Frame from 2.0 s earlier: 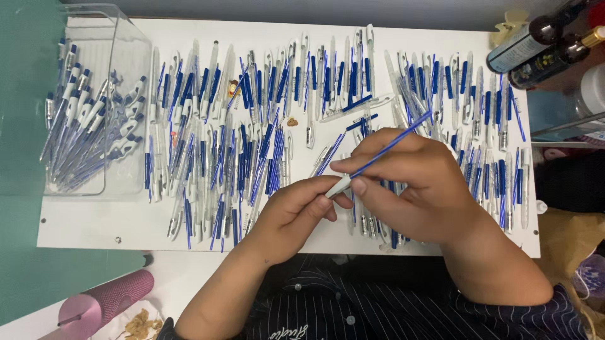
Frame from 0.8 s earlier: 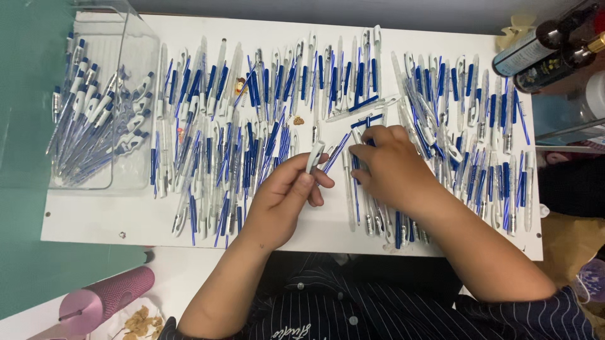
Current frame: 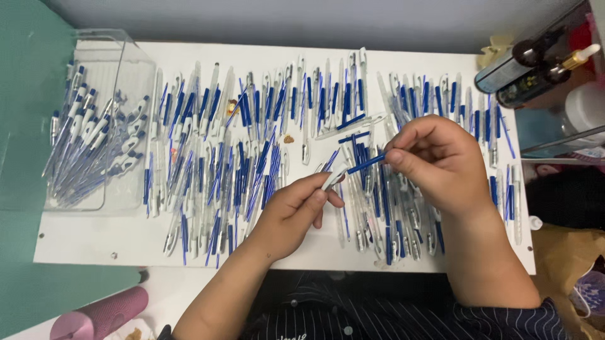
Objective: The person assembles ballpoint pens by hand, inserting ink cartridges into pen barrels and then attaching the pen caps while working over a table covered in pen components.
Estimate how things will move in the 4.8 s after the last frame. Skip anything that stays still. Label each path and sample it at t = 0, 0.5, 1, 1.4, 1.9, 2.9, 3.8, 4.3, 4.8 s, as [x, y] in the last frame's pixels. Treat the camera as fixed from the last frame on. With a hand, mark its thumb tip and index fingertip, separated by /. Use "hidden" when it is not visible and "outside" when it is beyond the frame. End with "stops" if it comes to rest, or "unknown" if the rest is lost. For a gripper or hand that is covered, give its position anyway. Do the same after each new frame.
clear pen barrel with white clip: [328, 184] [353, 170] [356, 172] [349, 166] [344, 157] [351, 171] [351, 172] [319, 147] [191, 99]
dark blue pen plunger cap: [367, 163] [396, 147] [392, 147] [379, 138] [366, 128] [376, 149] [374, 149] [340, 120] [194, 53]
left hand: [320, 192]/[338, 175] [344, 180]/[363, 168] [349, 180]/[361, 164] [343, 176]/[355, 159] [336, 165]/[356, 154] [342, 177]/[365, 171] [344, 179]/[365, 173] [316, 157]/[331, 143] [194, 122]/[178, 89]
right hand: [387, 153]/[399, 140] [413, 144]/[416, 134] [379, 153]/[382, 148] [366, 161]/[360, 136] [383, 137]/[378, 107] [381, 143]/[372, 141] [376, 152]/[369, 142] [451, 124]/[447, 98] [555, 156]/[532, 156]

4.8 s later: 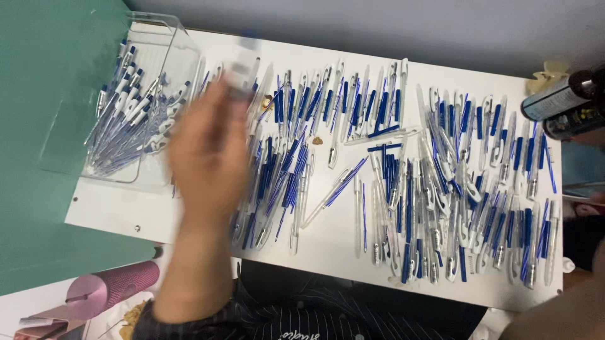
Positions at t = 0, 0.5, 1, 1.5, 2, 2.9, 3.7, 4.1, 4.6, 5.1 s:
clear pen barrel with white clip: [323, 199] [323, 199] [340, 183] [331, 201] [333, 219] [332, 213] [340, 211] [342, 212] [339, 215] [341, 218]
thin blue ink refill: [365, 216] [365, 216] [365, 216] [365, 216] [365, 216] [365, 216] [365, 216] [365, 216] [365, 216] [362, 201]
small metal spring: hidden hidden hidden hidden hidden hidden [365, 171] [357, 183] hidden hidden
left hand: [237, 110]/[228, 76] [184, 152]/[168, 124] [321, 194]/[316, 196] [322, 196]/[327, 192] [325, 216]/[328, 212] [329, 213]/[330, 203] [333, 218]/[337, 209] stops

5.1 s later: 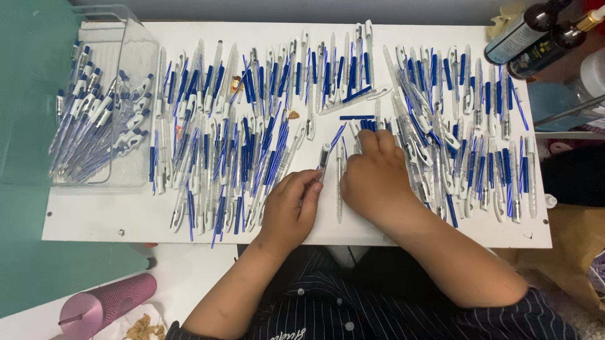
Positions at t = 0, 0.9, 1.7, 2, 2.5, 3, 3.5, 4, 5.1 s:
clear pen barrel with white clip: [321, 168] [320, 168] [331, 173] [329, 175] [320, 175] [328, 173] [343, 206] [347, 213] [349, 215]
thin blue ink refill: hidden hidden [362, 120] [344, 141] hidden hidden hidden hidden hidden
dark blue pen plunger cap: [356, 117] [356, 117] [356, 117] [356, 117] [356, 117] [344, 105] [407, 148] [399, 167] [422, 174]
thin blue ink refill: [344, 160] [338, 143] [321, 145] stops
left hand: [317, 181]/[320, 173] [317, 182]/[319, 174] [323, 188]/[328, 180] [322, 188]/[326, 179] [318, 189]/[315, 182] [322, 187]/[324, 176] [336, 214]/[338, 212] [339, 225]/[343, 213] [345, 224]/[348, 211]
right hand: [349, 178]/[358, 174] [349, 158]/[355, 155] [362, 125]/[360, 130] [351, 142]/[347, 143] [392, 105]/[388, 97] [358, 109]/[357, 103] [402, 161]/[398, 148] [402, 177]/[400, 169] [417, 184]/[416, 177]

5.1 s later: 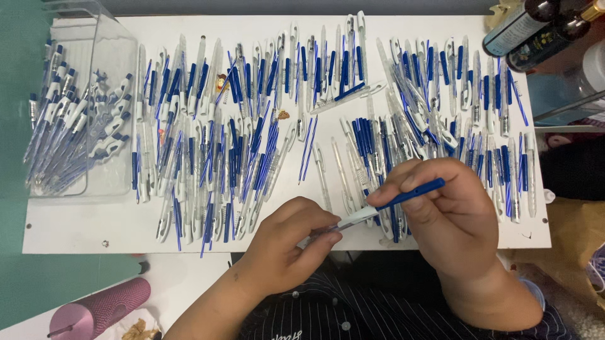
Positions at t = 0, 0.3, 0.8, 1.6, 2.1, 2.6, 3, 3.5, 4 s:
clear pen barrel with white clip: [338, 225] [340, 220] [333, 219] [336, 222] [333, 208] [352, 219] [358, 219] [351, 217] [352, 214]
dark blue pen plunger cap: [411, 194] [420, 191] [433, 191] [401, 195] [420, 191] [403, 191] [408, 179] [397, 176] [390, 176]
left hand: [334, 235]/[337, 221] [330, 232]/[336, 214] [318, 234]/[323, 212] [327, 242]/[330, 223] [319, 223]/[321, 216] [342, 231]/[351, 246] [349, 231]/[361, 244] [344, 227]/[357, 243] [346, 226]/[356, 246]
right hand: [408, 196]/[407, 189] [409, 201]/[399, 187] [412, 200]/[400, 186] [387, 208]/[374, 195] [403, 193]/[369, 190] [397, 197]/[357, 161] [407, 182]/[378, 171] [396, 176]/[385, 166] [389, 179]/[370, 175]

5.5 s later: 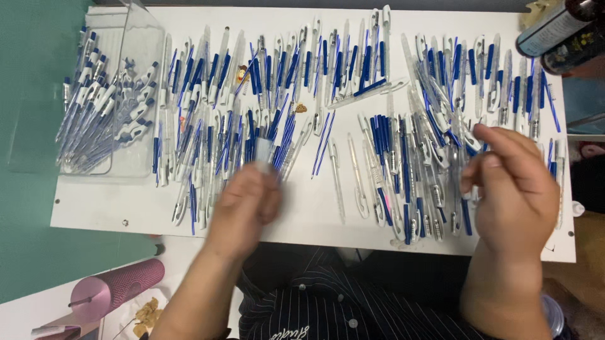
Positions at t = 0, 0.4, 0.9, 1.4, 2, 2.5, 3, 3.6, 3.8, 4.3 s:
clear pen barrel with white clip: [262, 161] [62, 91] hidden hidden hidden hidden hidden hidden hidden hidden
dark blue pen plunger cap: [264, 133] [66, 53] hidden hidden hidden hidden hidden hidden hidden hidden
clear pen barrel with white clip: [337, 179] [337, 179] [337, 179] [339, 157] [347, 155] [346, 156] [351, 165] [310, 152] [298, 152] [313, 158]
left hand: [256, 174]/[272, 191] [56, 99]/[66, 115] [311, 171]/[302, 168] [335, 174]/[326, 186] [338, 176]/[336, 172] [335, 176]/[336, 173] [336, 180]/[346, 176] [301, 164]/[316, 158] [288, 161]/[307, 156] [299, 166]/[315, 169]
right hand: [487, 160]/[482, 130] [530, 154]/[526, 134] [439, 181]/[438, 169] [501, 158]/[496, 155] [443, 67]/[431, 60] [433, 71]/[428, 70] [396, 133]/[395, 125] [358, 123]/[344, 109] [334, 160]/[315, 158] [334, 162]/[331, 165]

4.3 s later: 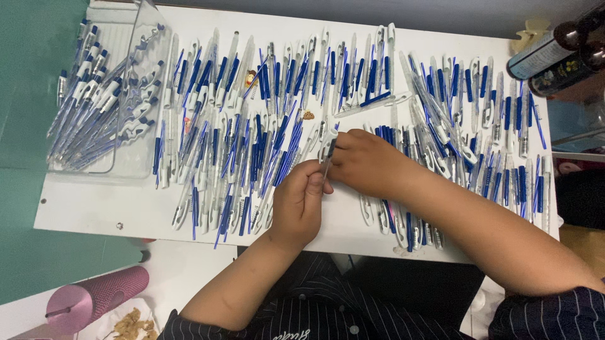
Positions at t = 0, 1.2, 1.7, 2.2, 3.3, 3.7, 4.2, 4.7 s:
clear pen barrel with white clip: [327, 165] [338, 163] [339, 165] [347, 166] [357, 180] [387, 234] [380, 223] [349, 178]
thin blue ink refill: hidden [422, 89] [377, 132] [377, 140] [393, 163] hidden hidden hidden
dark blue pen plunger cap: hidden hidden hidden hidden hidden hidden [289, 155] [339, 133]
left hand: [314, 172]/[328, 176] [330, 182]/[335, 172] [329, 179]/[337, 171] [333, 178]/[340, 168] [345, 189]/[350, 180] [375, 228]/[376, 220] [365, 222]/[370, 209] [340, 191]/[344, 182]
right hand: [341, 169]/[337, 172] [413, 98]/[403, 83] [419, 101]/[395, 120] [402, 109]/[394, 131] [429, 154]/[433, 101] [311, 158]/[301, 151] [280, 166]/[287, 151] [357, 126]/[362, 114]

